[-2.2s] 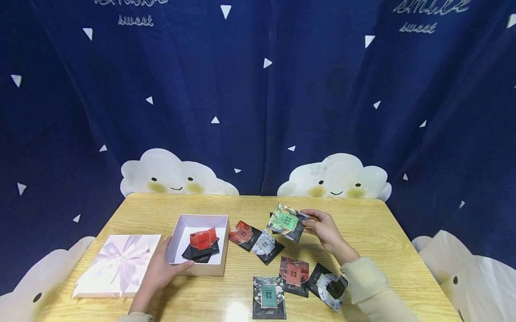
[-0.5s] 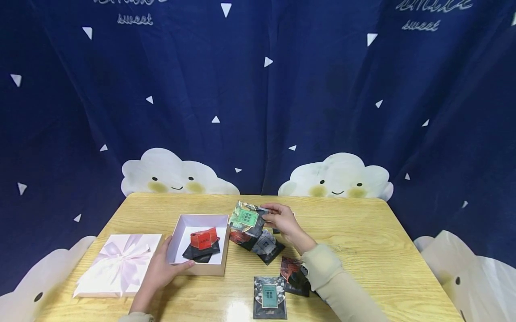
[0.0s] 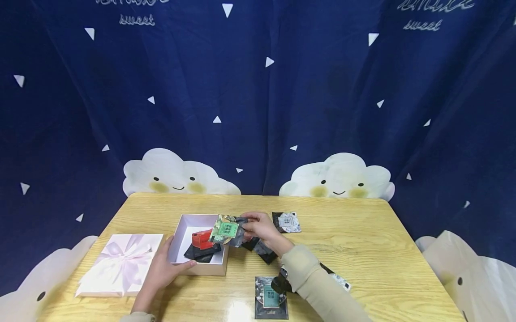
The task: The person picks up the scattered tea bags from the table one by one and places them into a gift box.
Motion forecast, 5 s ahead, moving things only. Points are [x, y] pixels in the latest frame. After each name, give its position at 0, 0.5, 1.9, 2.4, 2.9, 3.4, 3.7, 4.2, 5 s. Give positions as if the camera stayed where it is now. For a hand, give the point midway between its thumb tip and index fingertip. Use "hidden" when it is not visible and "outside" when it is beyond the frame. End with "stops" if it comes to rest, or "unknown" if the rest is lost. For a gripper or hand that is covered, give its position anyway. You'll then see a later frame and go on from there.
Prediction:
green and black tea bag: [229, 231] [214, 234] [205, 249] stops
right hand: [244, 220] [230, 225] [250, 222] [263, 224] [275, 227] [293, 235] [304, 242] [319, 258] [324, 275]

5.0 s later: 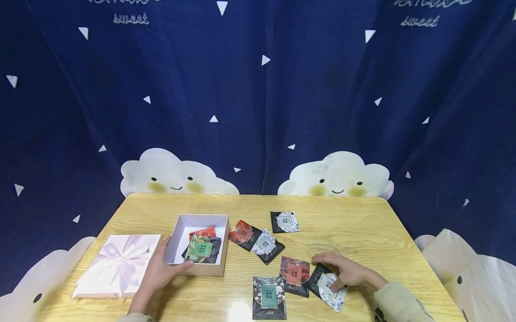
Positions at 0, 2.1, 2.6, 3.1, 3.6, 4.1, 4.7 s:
white and black tea bag: [327, 286] [324, 266] [315, 256] [304, 247] [295, 240] [283, 232] [265, 228]
right hand: [322, 275] [326, 251] [318, 243] [308, 234] [299, 226] [289, 221] [272, 216]

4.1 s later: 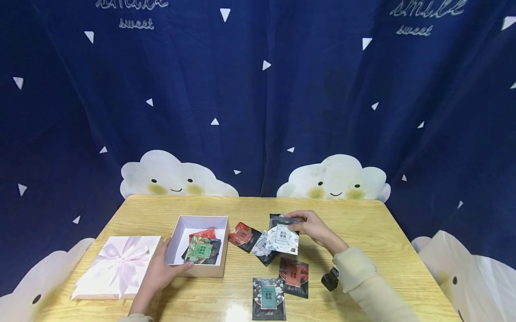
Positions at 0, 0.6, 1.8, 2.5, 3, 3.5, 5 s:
white and black tea bag: [283, 233] [265, 229] [225, 231] [205, 248] [203, 252] stops
right hand: [288, 222] [271, 217] [232, 219] [215, 228] [227, 228] [246, 229] [285, 246]

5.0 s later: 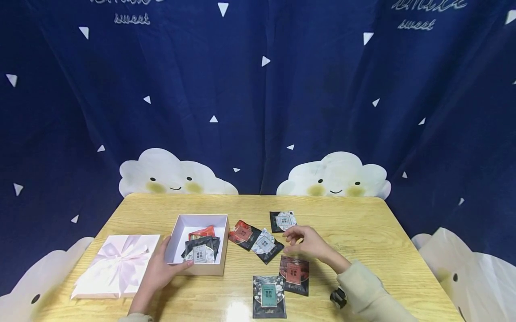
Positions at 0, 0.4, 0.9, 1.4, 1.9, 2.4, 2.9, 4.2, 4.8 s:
dark red and black tea bag: [293, 275] [293, 275] [293, 275] [294, 275] [295, 268] [294, 260] [291, 249] [261, 221] [242, 217]
right hand: [285, 244] [295, 253] [299, 266] [302, 271] [307, 256] [308, 247] [305, 238] [277, 213] [259, 208]

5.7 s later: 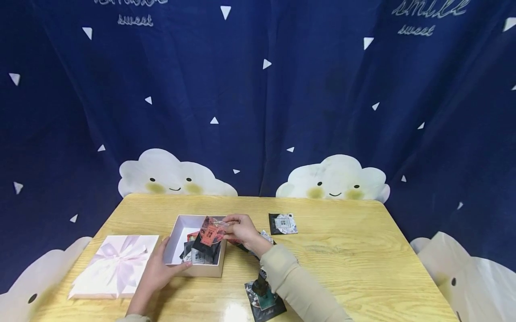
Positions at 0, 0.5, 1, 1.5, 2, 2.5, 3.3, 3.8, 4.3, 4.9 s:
dark red and black tea bag: [209, 235] [200, 244] [195, 251] stops
right hand: [225, 224] [218, 233] [226, 228] [243, 224] [262, 221] [277, 215] [291, 217] [292, 220] [295, 217] [296, 213]

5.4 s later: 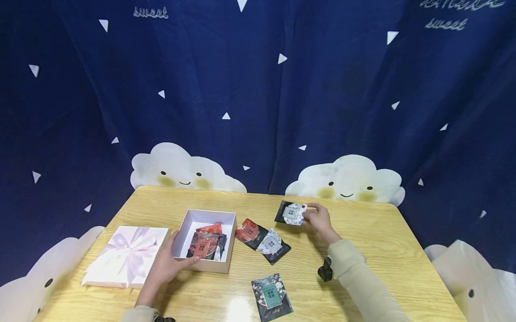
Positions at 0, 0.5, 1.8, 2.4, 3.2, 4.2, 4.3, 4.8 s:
white and black tea bag: [291, 213] [289, 210] [261, 207] [242, 210] [211, 224] [198, 243] stops
right hand: [307, 209] [305, 207] [277, 201] [258, 203] [228, 215] [226, 223] [227, 224] [236, 224]

